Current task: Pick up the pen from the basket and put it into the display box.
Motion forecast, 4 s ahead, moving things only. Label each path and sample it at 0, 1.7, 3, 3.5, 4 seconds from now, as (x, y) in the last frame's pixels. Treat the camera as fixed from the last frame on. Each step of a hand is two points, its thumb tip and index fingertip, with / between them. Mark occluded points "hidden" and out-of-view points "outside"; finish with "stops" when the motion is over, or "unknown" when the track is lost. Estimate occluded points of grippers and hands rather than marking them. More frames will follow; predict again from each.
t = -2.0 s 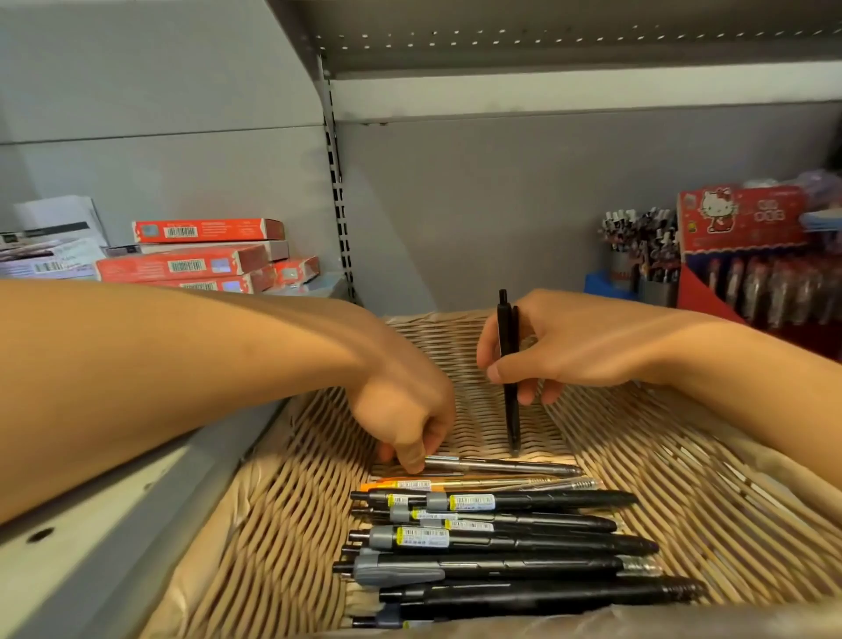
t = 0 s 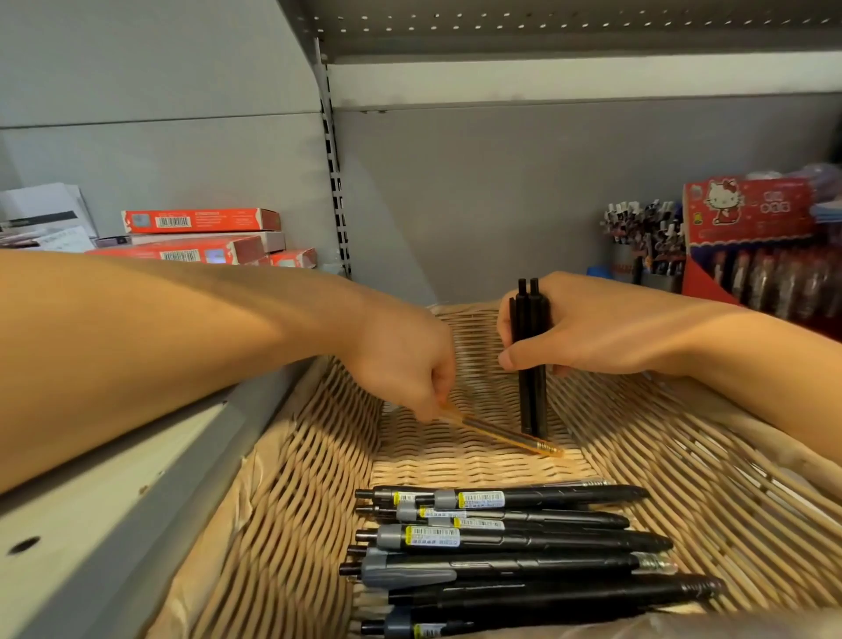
slim black pen: (524, 356) (534, 354) (539, 363) (543, 362) hidden
orange pen: (489, 430) (519, 363) (524, 364) (526, 362) (537, 352)
black retractable pen: hidden hidden (474, 466) (479, 444) (483, 423)
left hand: (433, 414)/(427, 413) (435, 478)/(446, 478) (498, 331)/(500, 310) unknown
right hand: (488, 353)/(509, 358) (490, 345)/(488, 350) (485, 353)/(504, 357) (487, 352)/(489, 354) (497, 356)/(505, 356)

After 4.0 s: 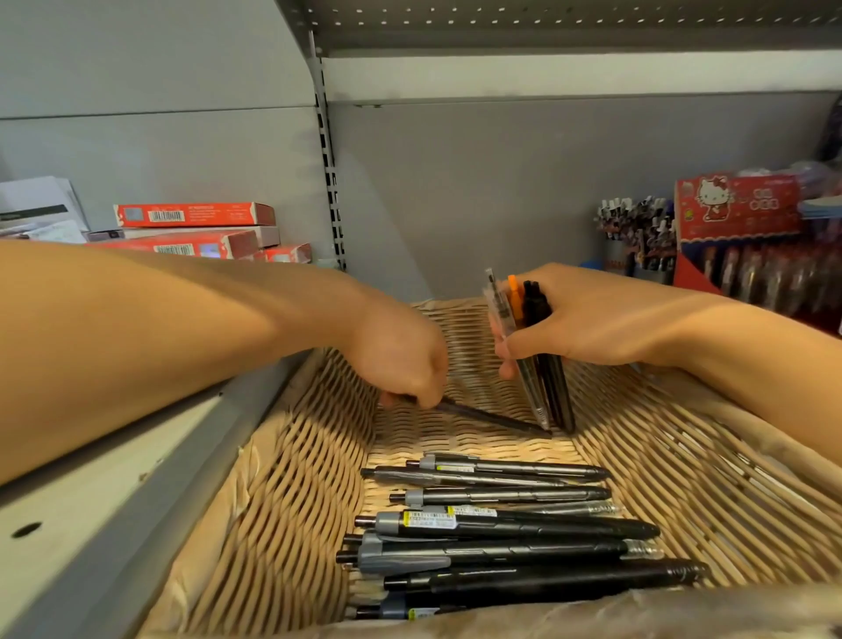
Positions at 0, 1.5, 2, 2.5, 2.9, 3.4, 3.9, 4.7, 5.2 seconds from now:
clear pen: (517, 348) (531, 351) (532, 352) (530, 350) (528, 353) (536, 344) (532, 353) (534, 354) (539, 356)
black retractable pen: (476, 415) (511, 347) (512, 347) (512, 340) (509, 340) (516, 338) hidden hidden hidden
black pen with grey clip: (510, 468) (490, 468) (476, 429) (493, 356) (491, 344) (505, 341) hidden hidden hidden
black pen with grey clip: (463, 480) (463, 480) (463, 480) (463, 480) (463, 480) (463, 480) (486, 425) (507, 358) hidden
left hand: (428, 401)/(417, 409) (436, 451)/(438, 440) (421, 424)/(418, 421) (500, 321)/(481, 325) (507, 321)/(491, 307) unknown
right hand: (490, 350)/(498, 349) (485, 354)/(469, 335) (486, 355)/(494, 349) (485, 346)/(489, 338) (480, 346)/(476, 330) (492, 342)/(483, 337) (484, 356)/(492, 349) (482, 349)/(477, 333) (483, 349)/(486, 338)

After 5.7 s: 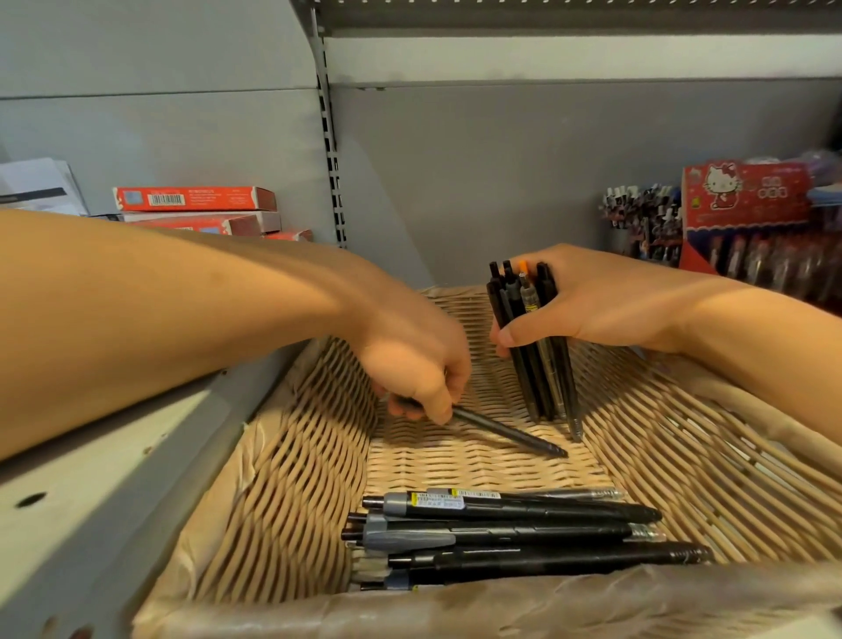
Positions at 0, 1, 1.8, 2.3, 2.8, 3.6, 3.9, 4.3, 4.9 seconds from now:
bunch of pens: (537, 343) (542, 326) outside outside outside hidden hidden hidden hidden
black pen with grey clip: (487, 424) (513, 316) hidden hidden hidden hidden hidden hidden hidden
left hand: (441, 414)/(423, 410) (507, 263)/(507, 232) outside unknown
right hand: (485, 336)/(488, 324) (494, 314)/(491, 310) outside outside unknown

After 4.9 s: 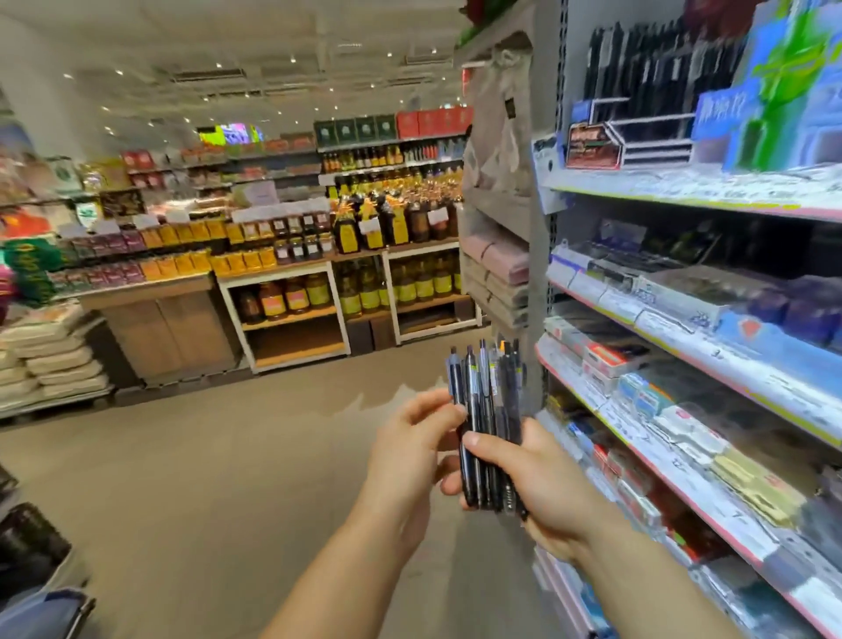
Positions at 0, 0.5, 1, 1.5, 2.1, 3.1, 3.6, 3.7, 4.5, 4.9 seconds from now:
bunch of pens: (488, 424) (533, 238) (580, 134) (663, 54) (679, 74) (670, 78) (651, 82) (655, 81) (672, 85) (671, 83)
black pen with grey clip: hidden hidden hidden hidden hidden (645, 86) (628, 92) (631, 91) (612, 77) (625, 78)
black pen with grey clip: (462, 424) (517, 237) (563, 144) (592, 68) (615, 81) hidden hidden hidden hidden hidden
left hand: (461, 412)/(468, 397) (519, 226)/(526, 225) (561, 133)/(566, 129) (596, 60)/(580, 12) (620, 61)/(617, 24) (620, 69)/(639, 32) (626, 55)/(627, 28) (630, 55)/(629, 26) (615, 48)/(612, 20) (614, 63)/(632, 22)
right hand: (463, 437)/(448, 423) (516, 246)/(506, 242) (561, 150)/(555, 146) (640, 74)/(638, 70) (654, 82)/(659, 78) (644, 87)/(650, 80) (629, 97)/(628, 89) (632, 94)/(630, 88) (651, 100)/(652, 90) (648, 99)/(651, 87)

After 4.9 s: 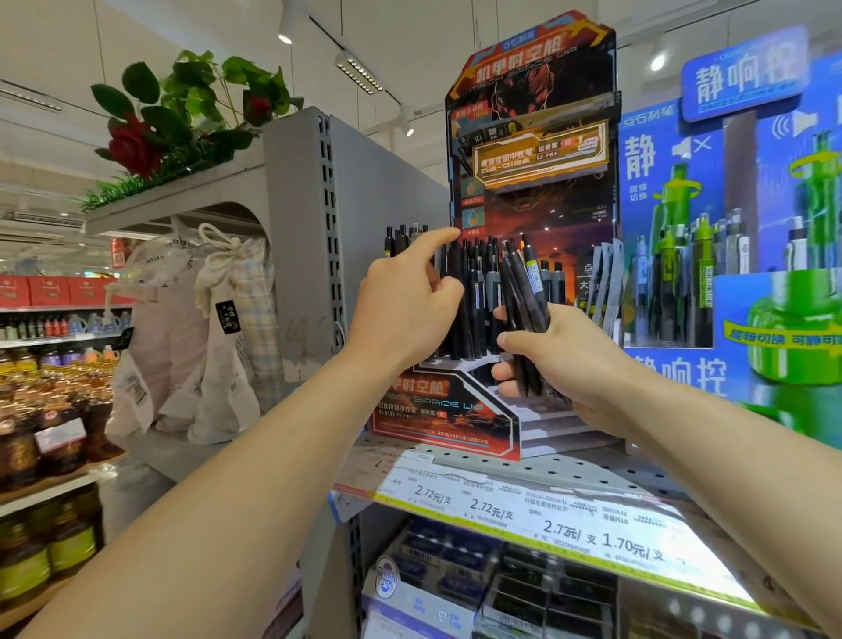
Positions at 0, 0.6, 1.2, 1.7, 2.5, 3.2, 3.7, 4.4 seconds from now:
black retractable pen: hidden hidden hidden hidden (504, 301) (498, 303) (500, 300) (476, 307)
black pen with grey clip: hidden hidden (492, 318) (483, 309) (419, 294) (437, 302) hidden hidden
left hand: (445, 275)/(460, 224) (464, 295)/(473, 244) (458, 279)/(450, 229) (476, 278)/(454, 228) (414, 262)/(394, 211) (423, 305)/(429, 233) (432, 302)/(446, 233) (459, 281)/(445, 237)
right hand: (498, 331)/(494, 315) (493, 329)/(486, 310) (484, 334)/(475, 320) (480, 335)/(476, 329) (499, 322)/(499, 324) (493, 327)/(494, 324) (493, 327)/(489, 318) (480, 337)/(471, 330)

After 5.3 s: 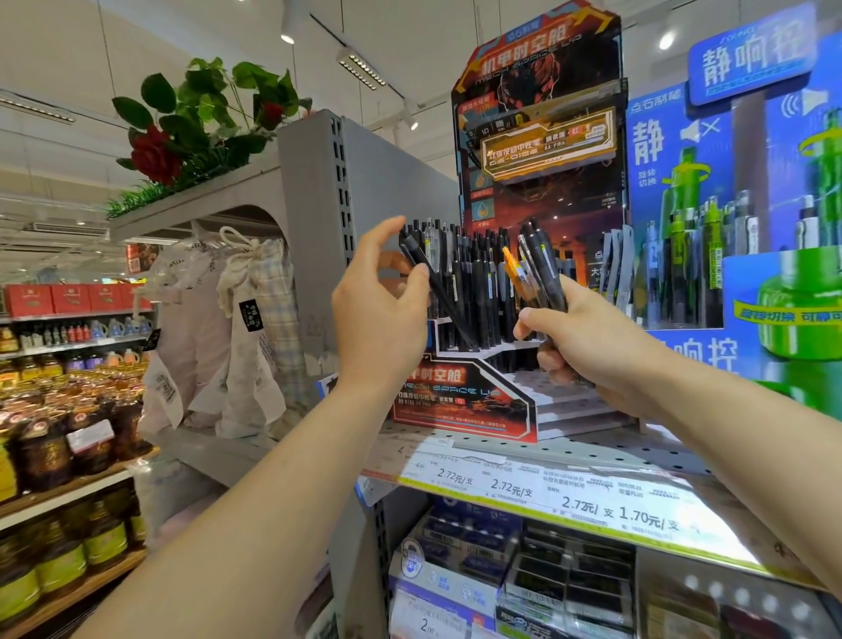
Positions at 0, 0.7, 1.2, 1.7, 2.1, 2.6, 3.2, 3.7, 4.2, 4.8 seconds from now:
bunch of pens: (542, 287) (545, 283) (528, 298) (521, 303) (536, 280) (535, 283) (540, 280) (532, 291) (520, 304) (514, 292)
orange pen: (533, 303) (531, 296) (512, 306) (495, 317) (406, 298) (447, 283) (450, 294) stops
clear pen: hidden (540, 283) (523, 298) (508, 301) (524, 283) (521, 293) (516, 293) (496, 307) (482, 324) (442, 292)
black retractable pen: (439, 292) (476, 293) hidden hidden hidden hidden hidden hidden hidden hidden
left hand: (418, 261)/(404, 215) (466, 293)/(472, 227) (479, 284)/(471, 234) (467, 285)/(455, 270) (371, 271)/(345, 247) (445, 236)/(446, 198) (451, 294)/(453, 236) (479, 287)/(476, 273) (443, 288)/(436, 268) (417, 258)/(395, 228)
right hand: (520, 308)/(515, 302) (520, 303)/(514, 288) (501, 318)/(488, 308) (493, 323)/(473, 312) (517, 307)/(498, 285) (514, 303)/(511, 299) (523, 303)/(510, 306) (501, 317)/(501, 338) (493, 322)/(475, 330) (501, 316)/(492, 320)

